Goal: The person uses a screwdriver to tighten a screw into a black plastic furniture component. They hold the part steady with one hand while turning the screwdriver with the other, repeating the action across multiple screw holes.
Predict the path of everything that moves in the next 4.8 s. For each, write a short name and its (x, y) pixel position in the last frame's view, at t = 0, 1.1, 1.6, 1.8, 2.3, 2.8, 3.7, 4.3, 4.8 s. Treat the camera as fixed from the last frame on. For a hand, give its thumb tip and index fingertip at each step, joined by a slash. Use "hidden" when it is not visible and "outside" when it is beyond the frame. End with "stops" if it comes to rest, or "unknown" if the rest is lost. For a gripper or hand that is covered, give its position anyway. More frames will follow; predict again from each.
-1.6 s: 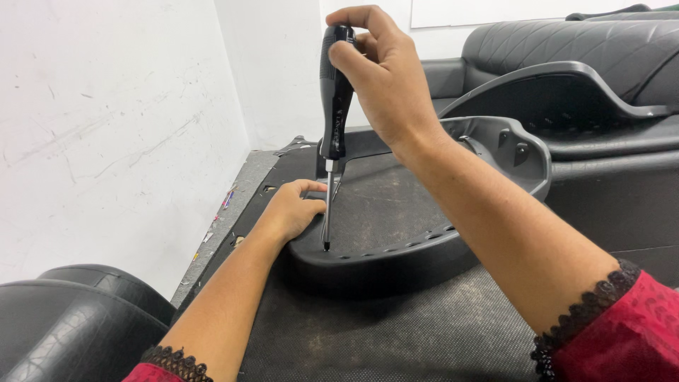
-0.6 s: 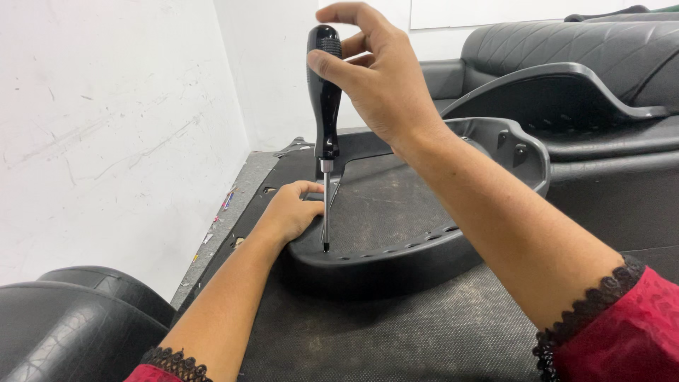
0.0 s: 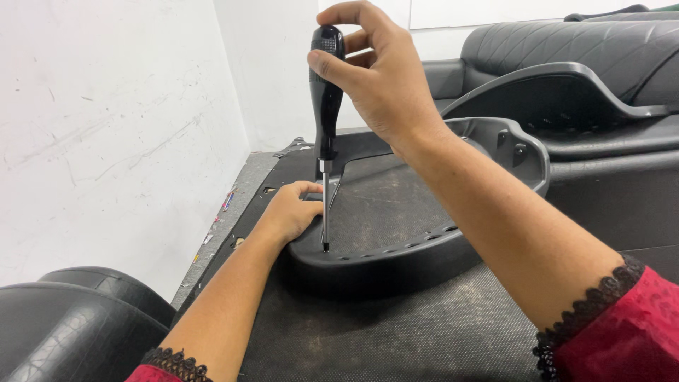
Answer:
right hand: (312, 58)/(321, 26) (308, 42)/(327, 35) (326, 40)/(317, 27) (311, 38)/(331, 29) (317, 36)/(309, 24) (319, 44)/(326, 20) (318, 41)/(311, 25) (323, 46)/(315, 23) (327, 53)/(328, 18)

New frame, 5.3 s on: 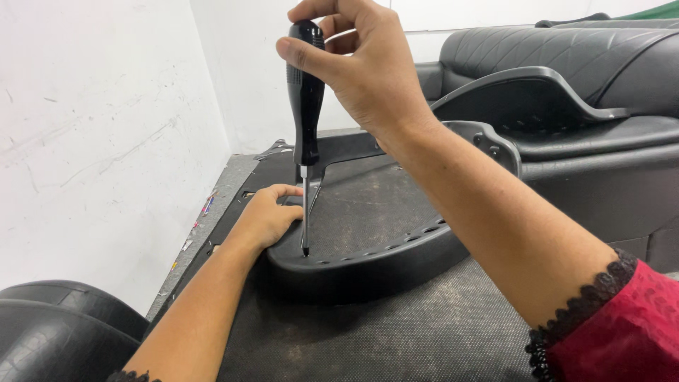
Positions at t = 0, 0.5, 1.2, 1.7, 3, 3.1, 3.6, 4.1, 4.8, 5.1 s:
left hand: (301, 214)/(302, 196) (305, 214)/(301, 195) (292, 214)/(291, 201) (287, 228)/(275, 214) (285, 237)/(273, 200) (278, 231)/(266, 198) (277, 232)/(267, 203) (287, 231)/(275, 218) (284, 233)/(279, 214) (284, 233)/(283, 217)
right hand: (283, 50)/(295, 25) (286, 42)/(292, 23) (299, 36)/(293, 12) (284, 71)/(302, 19) (276, 74)/(297, 12) (278, 74)/(299, 8) (294, 75)/(300, 8) (285, 63)/(300, 14) (289, 42)/(296, 11) (298, 44)/(291, 12)

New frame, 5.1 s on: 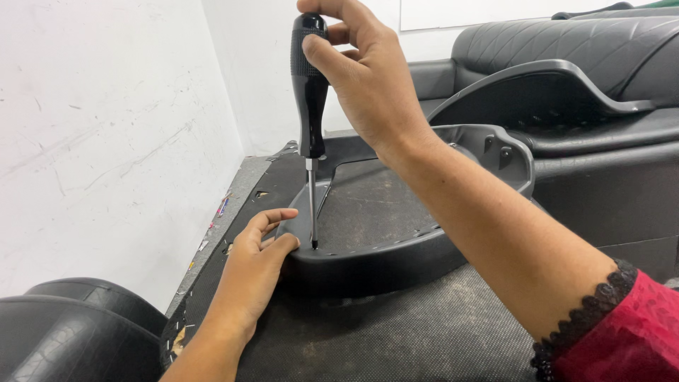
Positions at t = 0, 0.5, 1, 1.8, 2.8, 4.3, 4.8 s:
left hand: (297, 234)/(296, 218) (293, 239)/(298, 229) stops
right hand: (310, 47)/(302, 16) (309, 52)/(308, 21) (299, 67)/(313, 27) (310, 49)/(312, 18) (302, 47)/(321, 24) (280, 44)/(295, 23) (296, 34)/(300, 31)

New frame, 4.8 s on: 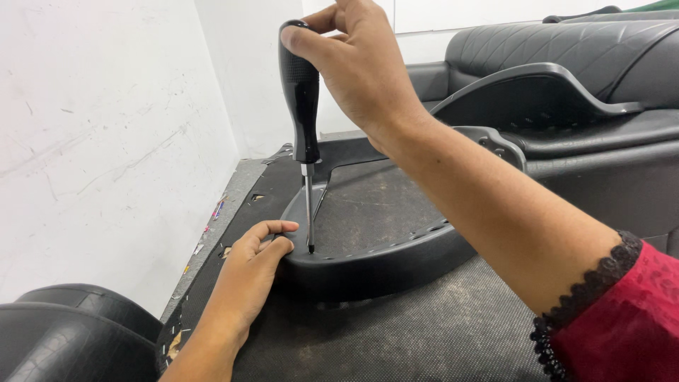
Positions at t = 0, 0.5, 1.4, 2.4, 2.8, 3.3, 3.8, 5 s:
right hand: (291, 37)/(294, 34) (279, 50)/(286, 23) (296, 42)/(281, 30) (293, 42)/(300, 31) (303, 36)/(290, 30) (306, 38)/(299, 21) (288, 40)/(289, 24) (287, 45)/(303, 31)

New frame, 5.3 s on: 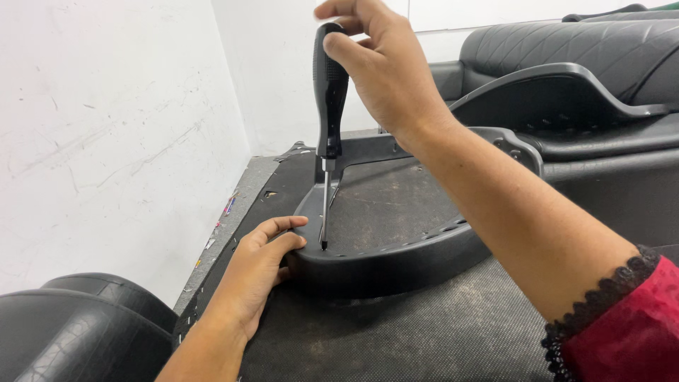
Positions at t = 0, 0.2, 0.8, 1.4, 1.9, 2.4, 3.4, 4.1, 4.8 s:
right hand: (331, 39)/(317, 10) (311, 43)/(322, 32) (306, 36)/(315, 27) (312, 42)/(309, 25) (317, 49)/(309, 25) (301, 52)/(307, 29) (299, 41)/(317, 36) (298, 49)/(316, 35) (315, 33)/(330, 29)

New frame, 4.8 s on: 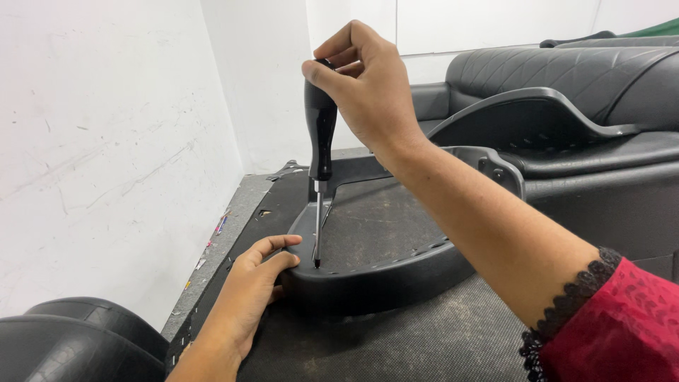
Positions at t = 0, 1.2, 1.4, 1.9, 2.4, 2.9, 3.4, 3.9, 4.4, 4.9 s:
left hand: (297, 253)/(305, 248) (296, 253)/(306, 249) (297, 252)/(305, 249) (298, 253)/(306, 249) (295, 252)/(305, 249) (296, 253)/(305, 248) (295, 253)/(304, 248) (296, 252)/(286, 238) (285, 255)/(263, 259) (265, 263)/(271, 269)
right hand: (307, 64)/(321, 60) (287, 68)/(307, 65) (300, 68)/(306, 61) (280, 67)/(302, 62) (298, 64)/(300, 66) (308, 67)/(302, 53) (293, 73)/(291, 59) (282, 93)/(299, 64) (305, 90)/(312, 46) (301, 77)/(318, 62)

